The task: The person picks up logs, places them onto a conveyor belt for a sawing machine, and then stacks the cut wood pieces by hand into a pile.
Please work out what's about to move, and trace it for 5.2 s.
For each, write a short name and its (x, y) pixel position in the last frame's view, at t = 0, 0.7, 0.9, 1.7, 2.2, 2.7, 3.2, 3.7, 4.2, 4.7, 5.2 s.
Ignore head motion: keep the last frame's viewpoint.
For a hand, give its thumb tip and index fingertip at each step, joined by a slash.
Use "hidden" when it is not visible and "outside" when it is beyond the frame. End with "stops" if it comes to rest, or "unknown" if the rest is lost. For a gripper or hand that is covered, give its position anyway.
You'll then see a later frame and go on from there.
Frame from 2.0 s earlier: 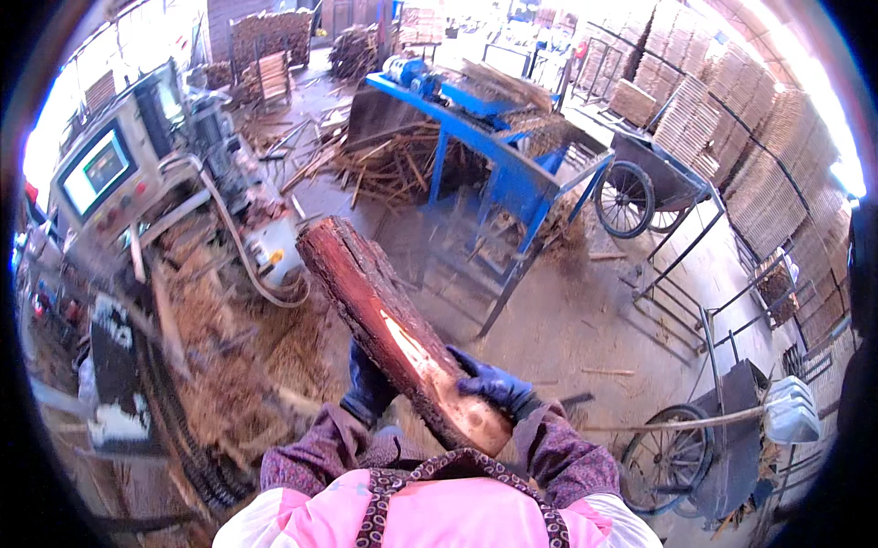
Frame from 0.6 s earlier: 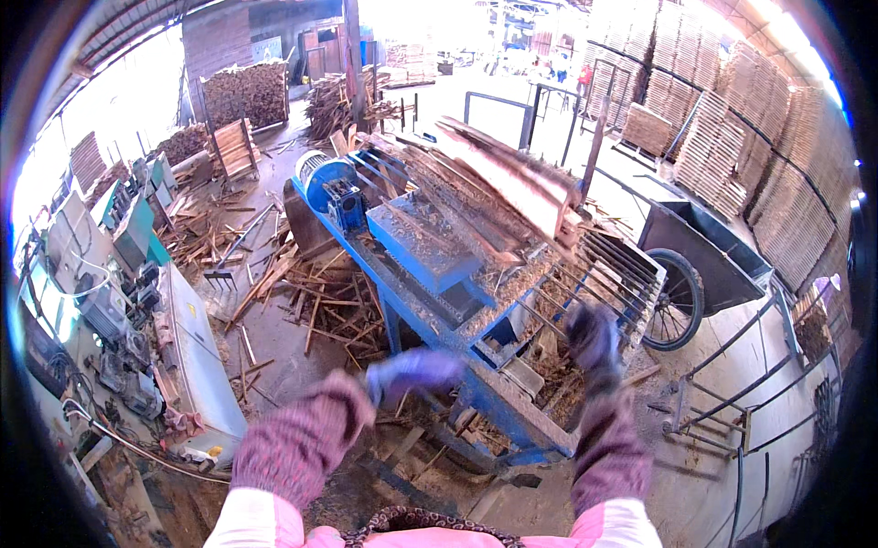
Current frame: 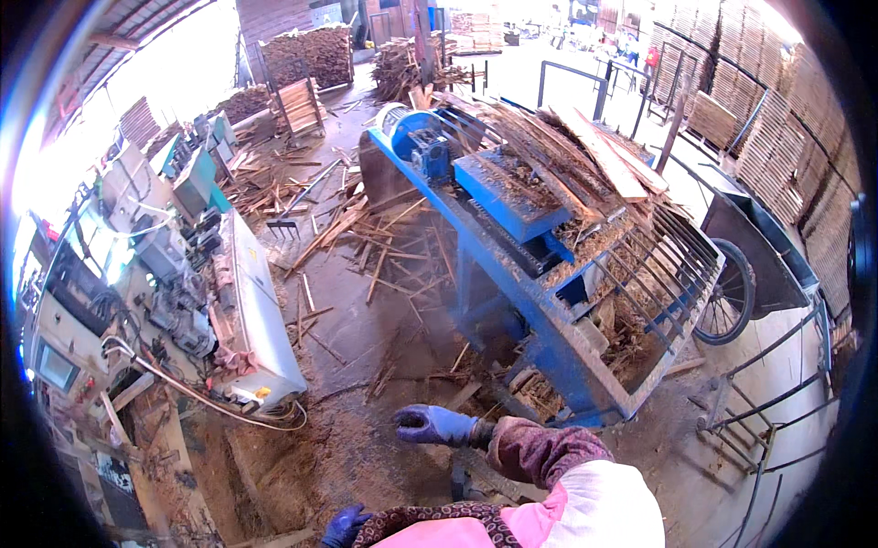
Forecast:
narrow red-barked slab: hidden hidden hidden hidden hidden (589, 239) (589, 239) (589, 239) (586, 237) (582, 245) (651, 229)
left hand: (364, 521)/(367, 514) outside outside (665, 376)/(667, 362) (709, 253)/(705, 237) (683, 209)/(672, 193) (656, 193)/(639, 186) (652, 227)/(642, 231) (672, 220)/(664, 232) (671, 220)/(665, 229) (664, 223)/(655, 226)
right hand: (401, 436)/(395, 420) outside outside (717, 466)/(715, 455) (744, 379)/(740, 375) (745, 288)/(740, 281) (719, 251)/(710, 252) (647, 258)/(644, 262) (602, 267)/(601, 264) (600, 269)/(598, 260) (658, 249)/(657, 251)

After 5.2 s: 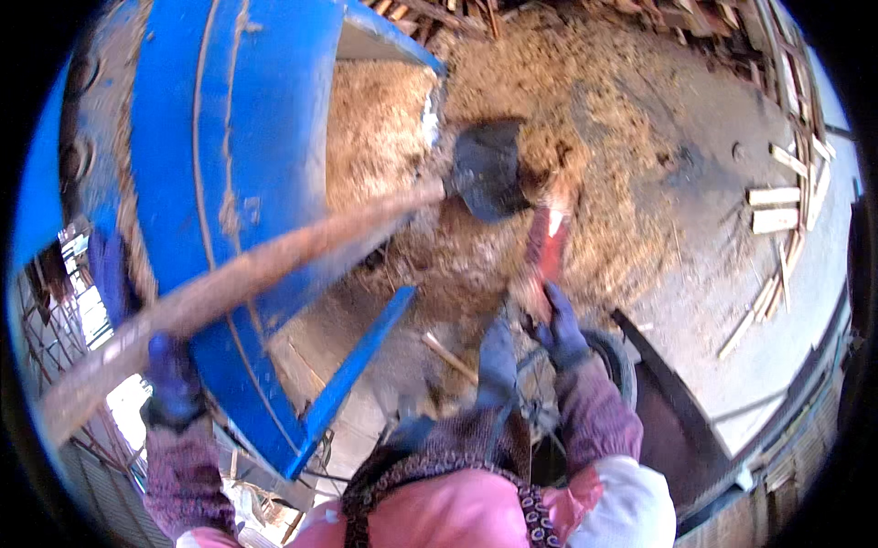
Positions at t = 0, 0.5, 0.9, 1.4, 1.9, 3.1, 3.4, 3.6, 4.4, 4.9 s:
narrow red-barked slab: (549, 244) (493, 406) (228, 477) (153, 457) hidden hidden hidden hidden hidden hidden
left hand: (170, 334)/(152, 309) (214, 258)/(126, 213) (214, 519)/(197, 498) (143, 456)/(145, 451) (145, 426)/(146, 410) (179, 357)/(186, 357) (186, 357)/(191, 355) (176, 346)/(177, 343) (168, 332)/(171, 333) (155, 347)/(156, 345)
right hand: (545, 279)/(533, 278) (468, 449)/(468, 434) (358, 514)/(350, 504) (237, 497)/(228, 478) (190, 438)/(185, 417) (133, 331)/(136, 322) (120, 313)/(122, 307) (117, 299)/(120, 293) (118, 312)/(120, 311) (125, 327)/(128, 326)

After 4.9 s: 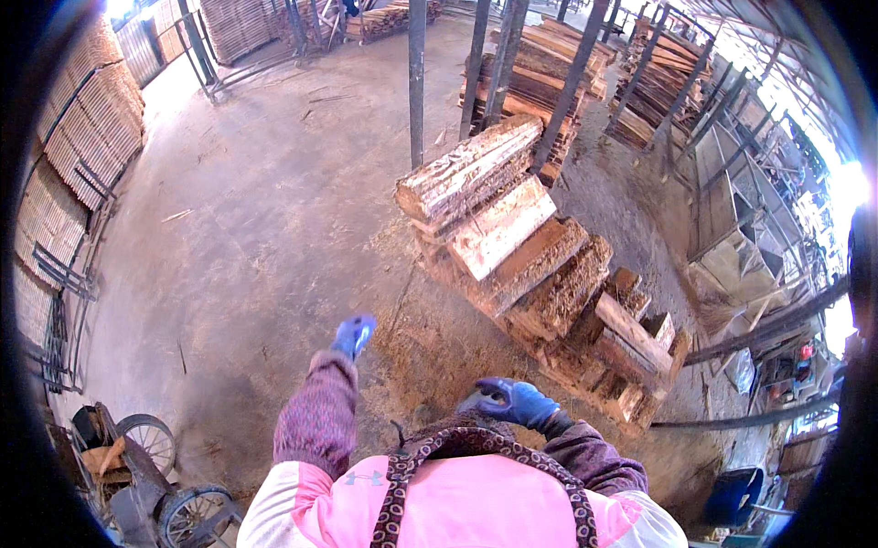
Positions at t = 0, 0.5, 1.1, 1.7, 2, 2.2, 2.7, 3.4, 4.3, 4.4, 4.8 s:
long rough wood slab: (469, 167) (470, 156) (501, 203) (613, 419) outside outside hidden hidden hidden hidden hidden
long pale wood slab: hidden hidden (495, 169) (495, 169) (495, 169) (495, 169) (495, 169) (468, 132) (632, 399) (658, 438) outside
dark bark slab with knot: hidden hidden hidden hidden hidden hidden hidden hidden (574, 391) (591, 423) (593, 539)
left hand: (352, 323)/(357, 320) (396, 193)/(383, 203) (455, 230)/(465, 244) (581, 401)/(585, 411) outside outside (411, 272)/(402, 269) (404, 187)/(409, 195) (590, 383)/(591, 375) (600, 428)/(604, 416) (590, 544)/(615, 527)
right hand: (476, 408)/(473, 385) (465, 216)/(457, 220) (510, 237)/(502, 243) (567, 457)/(593, 463) outside outside (603, 532)/(616, 531) (443, 189)/(448, 201) (591, 433)/(589, 425) (587, 473)/(589, 466) outside

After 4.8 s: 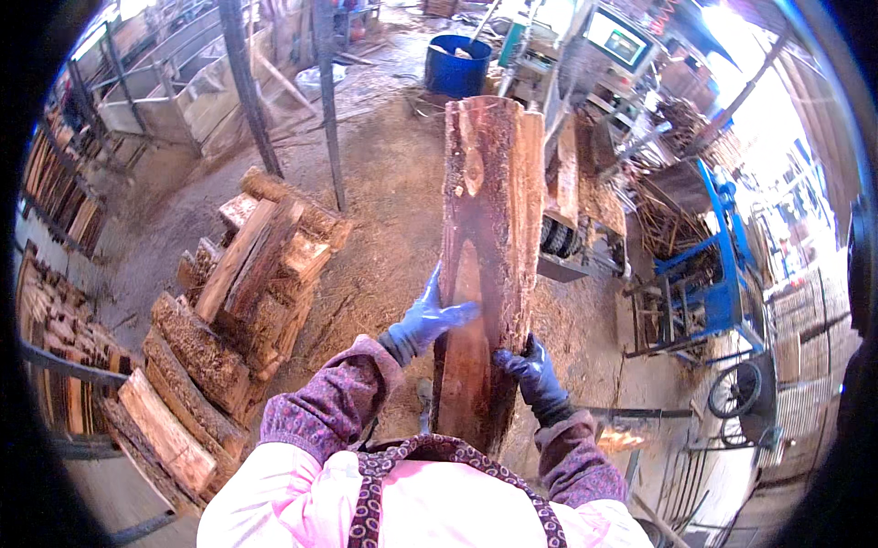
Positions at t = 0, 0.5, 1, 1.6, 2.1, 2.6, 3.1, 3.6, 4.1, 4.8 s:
long pale wood slab: (524, 247) (597, 207) (629, 195) (569, 172) (561, 159) hidden hidden hidden hidden hidden
dark bark slab with knot: (477, 274) (533, 248) (545, 232) (277, 220) (259, 224) (253, 257) stops
thin brown wood slab: (178, 400) (178, 400) (178, 400) (178, 400) (178, 400) (178, 400) (178, 400) (186, 408) (218, 319) (469, 215)
wide pale wood slab: (165, 430) (165, 430) (165, 430) (165, 430) (165, 430) (165, 430) (165, 430) (159, 425) (146, 410) (172, 404)
left hand: (474, 308)/(454, 264) (557, 263)/(534, 232) (558, 220)/(545, 203) (292, 203)/(287, 203) (244, 206)/(227, 205) (271, 446)/(281, 457) (229, 486)/(238, 487) (216, 480)/(216, 473) (193, 457)/(198, 450) (211, 439)/(226, 429)
right hand: (500, 354)/(504, 332) (546, 349)/(567, 325) (577, 325)/(591, 319) (584, 191)/(582, 191) (562, 228)/(573, 215) (361, 317)/(363, 308) (223, 400)/(229, 399) (212, 415)/(220, 411) (259, 338)/(265, 347) (524, 268)/(519, 262)

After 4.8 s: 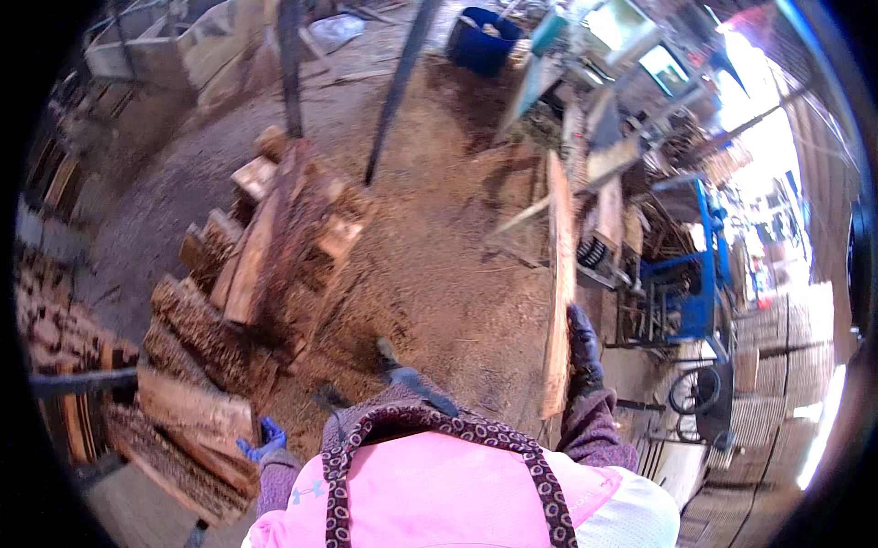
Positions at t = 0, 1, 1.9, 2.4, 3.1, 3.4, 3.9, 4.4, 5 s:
wide pale wood slab: (196, 408) (287, 398) (370, 335) (639, 283) (604, 221) (592, 205) hidden hidden hidden
short wood slab: hidden hidden hidden hidden hidden hidden (199, 387) (199, 387) (194, 343)
left hand: (235, 434)/(248, 421) (332, 422)/(345, 402) (308, 392)/(322, 380) (324, 370)/(327, 373) (322, 433)/(325, 428) (320, 461)/(322, 455) (300, 464)/(305, 456) (295, 476)/(299, 470) (304, 479)/(310, 475)
right hand: (574, 316)/(567, 306) (384, 343)/(371, 335) (421, 352)/(411, 340) (631, 318)/(633, 305) (616, 228)/(618, 223) (589, 227)/(587, 225) (394, 365)/(380, 350) (248, 398)/(245, 385) (202, 358)/(210, 353)

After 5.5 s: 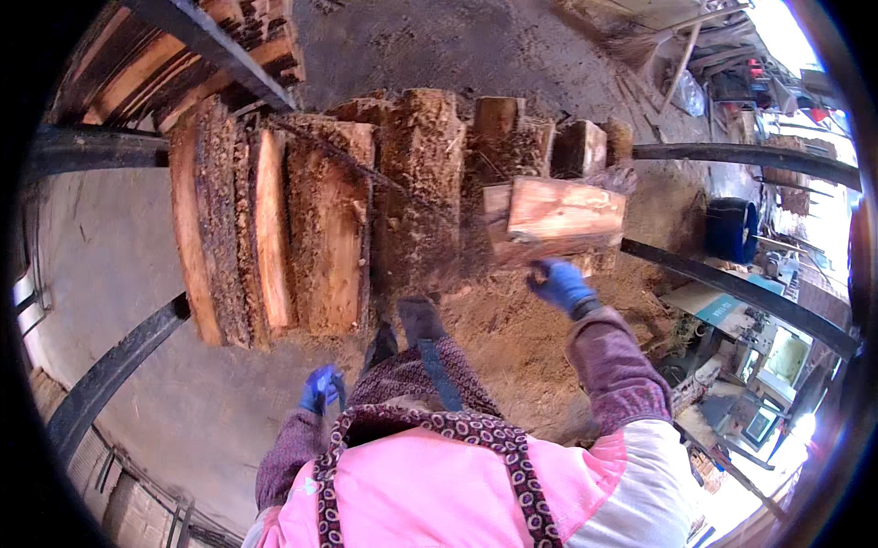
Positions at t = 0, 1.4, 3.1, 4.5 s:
wide sawdust-covered slab: (331, 226) (384, 265) (670, 453) hidden
left hand: (320, 369)/(331, 366) (346, 341)/(367, 330) (611, 444)/(611, 427) (344, 320)/(345, 317)
right hand: (532, 283)/(536, 266) (423, 282)/(420, 277) (664, 457)/(665, 458) (417, 317)/(412, 310)

